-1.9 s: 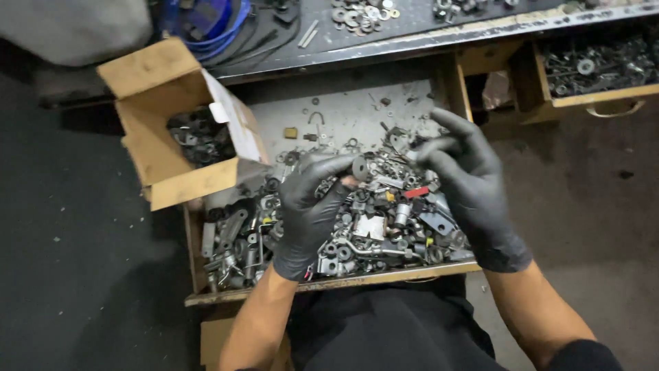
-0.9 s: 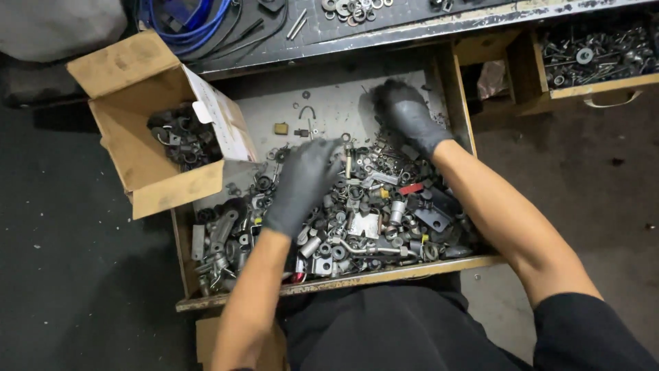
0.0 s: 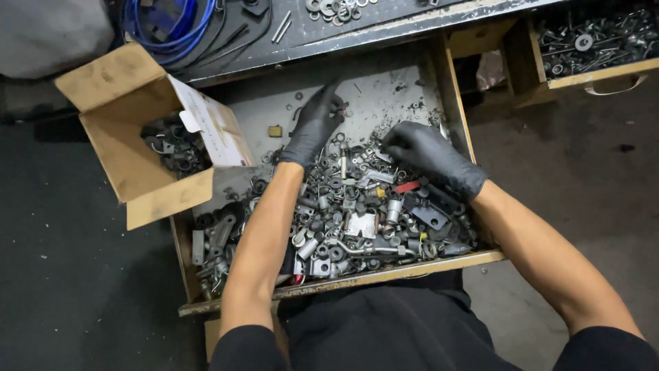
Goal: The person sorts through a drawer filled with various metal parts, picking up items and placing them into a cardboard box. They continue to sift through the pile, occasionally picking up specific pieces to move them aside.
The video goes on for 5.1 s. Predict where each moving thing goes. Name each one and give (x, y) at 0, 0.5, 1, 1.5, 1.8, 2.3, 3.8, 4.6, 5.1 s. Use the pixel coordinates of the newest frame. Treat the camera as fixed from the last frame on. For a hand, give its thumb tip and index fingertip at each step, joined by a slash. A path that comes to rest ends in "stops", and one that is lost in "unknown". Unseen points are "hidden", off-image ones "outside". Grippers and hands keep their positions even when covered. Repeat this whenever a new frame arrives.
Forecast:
small metal sleeve: (341, 106) (350, 132) (329, 154) (320, 113) (316, 92) stops
left hand: (341, 119)/(343, 83) (347, 140)/(328, 81) (323, 149)/(340, 142) (307, 130)/(299, 129) (336, 138)/(330, 119) (342, 110)/(345, 93) (336, 158)/(378, 155) (351, 176)/(344, 160) (237, 152)/(219, 116)
right hand: (386, 154)/(384, 146) (383, 154)/(384, 146) (384, 151)/(377, 127) (387, 146)/(380, 122) (399, 137)/(396, 116) (408, 125)/(419, 89) (391, 136)/(389, 118) (400, 141)/(382, 138) (421, 121)/(415, 94)

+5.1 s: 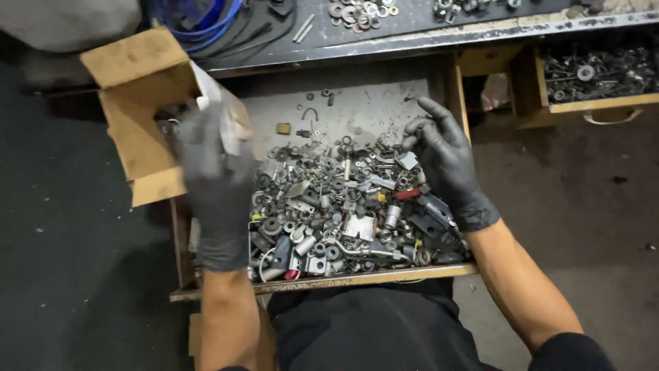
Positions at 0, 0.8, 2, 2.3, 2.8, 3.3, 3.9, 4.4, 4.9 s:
black bracket plate with holes: (432, 218) (432, 218) (432, 218) (432, 218) (432, 218) (432, 218) hidden hidden (431, 203)
flat silver square plate: (408, 161) (408, 161) (408, 161) (408, 161) (408, 161) (408, 161) (408, 161) (392, 158) (380, 156)
left hand: (244, 138)/(230, 100) (385, 173)/(388, 160) (271, 148)/(283, 142) (378, 180)/(374, 145) (373, 181)/(369, 156) (413, 129)/(420, 117) (375, 126)/(377, 109) (411, 167)/(419, 139) (410, 209)/(418, 180)
right hand: (425, 127)/(421, 101) (394, 183)/(438, 104) (470, 112)/(503, 76) (463, 112)/(490, 79) (387, 197)/(388, 167) (379, 206)/(379, 180) (400, 191)/(411, 164) (406, 231)/(417, 192) (422, 238)/(432, 202)

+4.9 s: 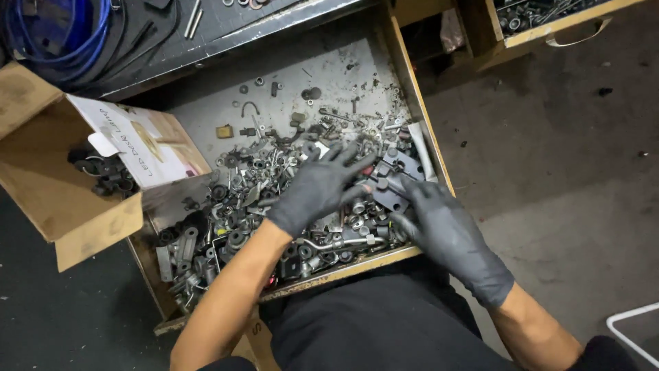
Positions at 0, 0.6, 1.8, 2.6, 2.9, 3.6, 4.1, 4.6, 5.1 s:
small black rubber grommet: hidden hidden hidden (303, 118) (297, 125) (269, 156) (239, 178) (89, 189) hidden
black bracket plate with holes: (396, 180) hidden (390, 198) (393, 189) stops
silver bar with flattened ends: (421, 149) (387, 155) hidden (410, 187) stops
thin dark bolt: hidden hidden hidden hidden hidden hidden (354, 108) (342, 123) hidden
red plastic strip: (366, 169) (342, 183) (310, 180) stops
flat silver square plate: (320, 150) (228, 180) stops
left hand: (374, 193)/(379, 158) (329, 204)/(316, 174) (315, 192)/(306, 184) (317, 157)/(322, 145) (299, 147)/(303, 136) (263, 165)/(264, 156) (237, 190)/(237, 181) (88, 197)/(80, 172) (21, 189)/(12, 174)
right hand: (394, 219)/(398, 179) (384, 212)/(377, 188) (387, 191)/(387, 178) (389, 132)/(381, 118) (367, 119)/(362, 113) (368, 115)/(369, 117) (363, 110)/(360, 99) (347, 114)/(347, 112) (333, 120)/(324, 116)

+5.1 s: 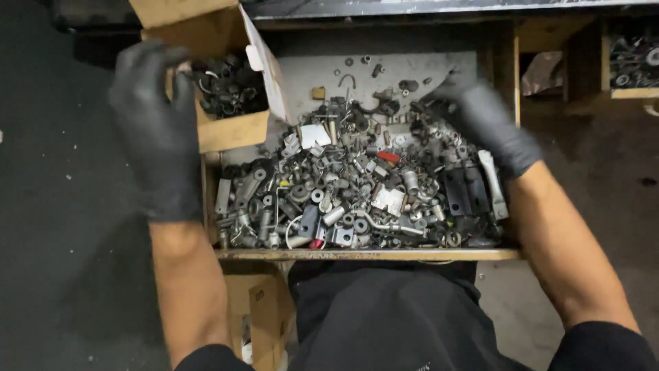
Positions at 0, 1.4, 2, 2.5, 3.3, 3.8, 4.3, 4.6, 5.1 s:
red plastic strip: (388, 157) (388, 157) (388, 157) (375, 137) hidden hidden (329, 121) stops
left hand: (187, 73)/(188, 57) (370, 180)/(372, 153) (370, 190)/(369, 169) (367, 145)/(367, 138) (348, 133)/(356, 126) (342, 124)/(347, 119) (439, 176)/(451, 149) (402, 115)/(418, 106) (423, 99)/(425, 94)
right hand: (430, 114)/(423, 108) (406, 169)/(398, 156) (433, 172)/(434, 157) (420, 152)/(423, 138) (402, 146)/(400, 140) (405, 151)/(405, 147) (535, 149)/(530, 138) (492, 160)/(501, 160) (487, 164)/(490, 153)

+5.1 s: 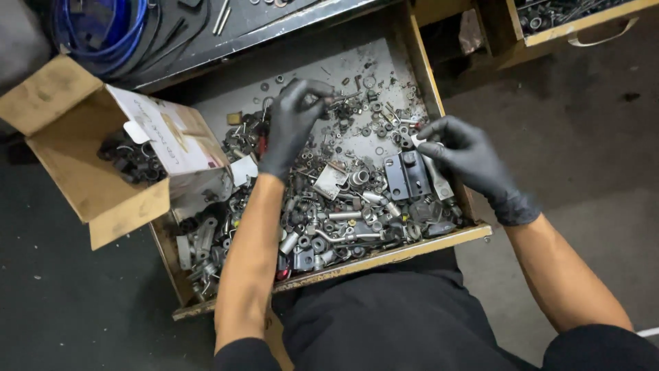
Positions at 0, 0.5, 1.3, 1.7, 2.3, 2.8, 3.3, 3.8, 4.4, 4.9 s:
black bracket plate with holes: (408, 175) (408, 175) (408, 175) (405, 168) (369, 162) (363, 169) (351, 172) (274, 215) (262, 199) (275, 201)
silver bar with flattened ends: (433, 171) (433, 171) (433, 171) (430, 160) (394, 149) (387, 168) (369, 162) (274, 191) (243, 189) (227, 196)
left hand: (336, 101)/(335, 97) (334, 124)/(339, 126) (380, 189)/(380, 153) (430, 203)/(434, 163) (395, 198)/(412, 171) (385, 214)/(402, 188) (369, 191)/(385, 182) (286, 216)/(292, 195) (247, 217)/(242, 194) (240, 198)/(239, 187)
right hand: (417, 149)/(419, 136) (449, 126)/(434, 121) (484, 131)/(460, 133) (470, 135)/(448, 137) (406, 146)/(403, 135) (356, 129)/(360, 120) (341, 96)/(341, 106) (8, 139)/(52, 138) (211, 46)/(184, 52) (319, 85)/(311, 67)

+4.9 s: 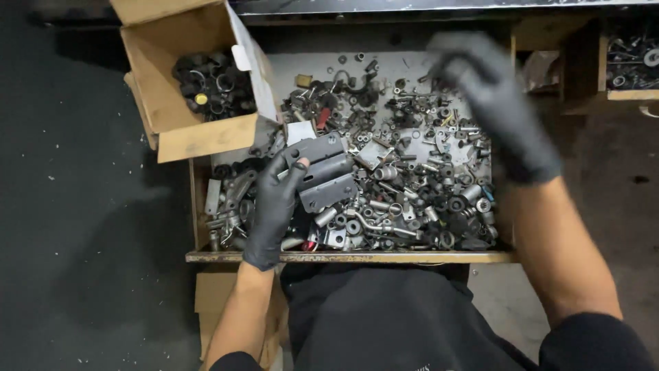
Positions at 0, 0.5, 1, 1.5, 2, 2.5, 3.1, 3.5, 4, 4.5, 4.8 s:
black bracket plate with holes: (323, 173) (328, 194) (274, 185) stops
silver bar with flattened ends: (289, 153) (267, 155) (248, 157) stops
left hand: (305, 159)/(303, 148) (305, 181)/(308, 167) (352, 143)/(358, 125) (390, 116)/(392, 103) (206, 88)/(181, 59) (435, 228)/(449, 192) (424, 182)/(439, 161) (442, 188)/(457, 162) (406, 175)/(414, 164) (386, 117)/(392, 110) (378, 102)/(392, 95)
right hand: (431, 70)/(428, 51) (360, 202)/(359, 163) (403, 214)/(402, 183) (417, 205)/(415, 177) (520, 146)/(528, 112) (454, 213)/(456, 199) (391, 215)/(408, 178) (412, 240)/(424, 201) (443, 172)/(443, 162) (426, 129)/(433, 128) (431, 125)/(435, 127)

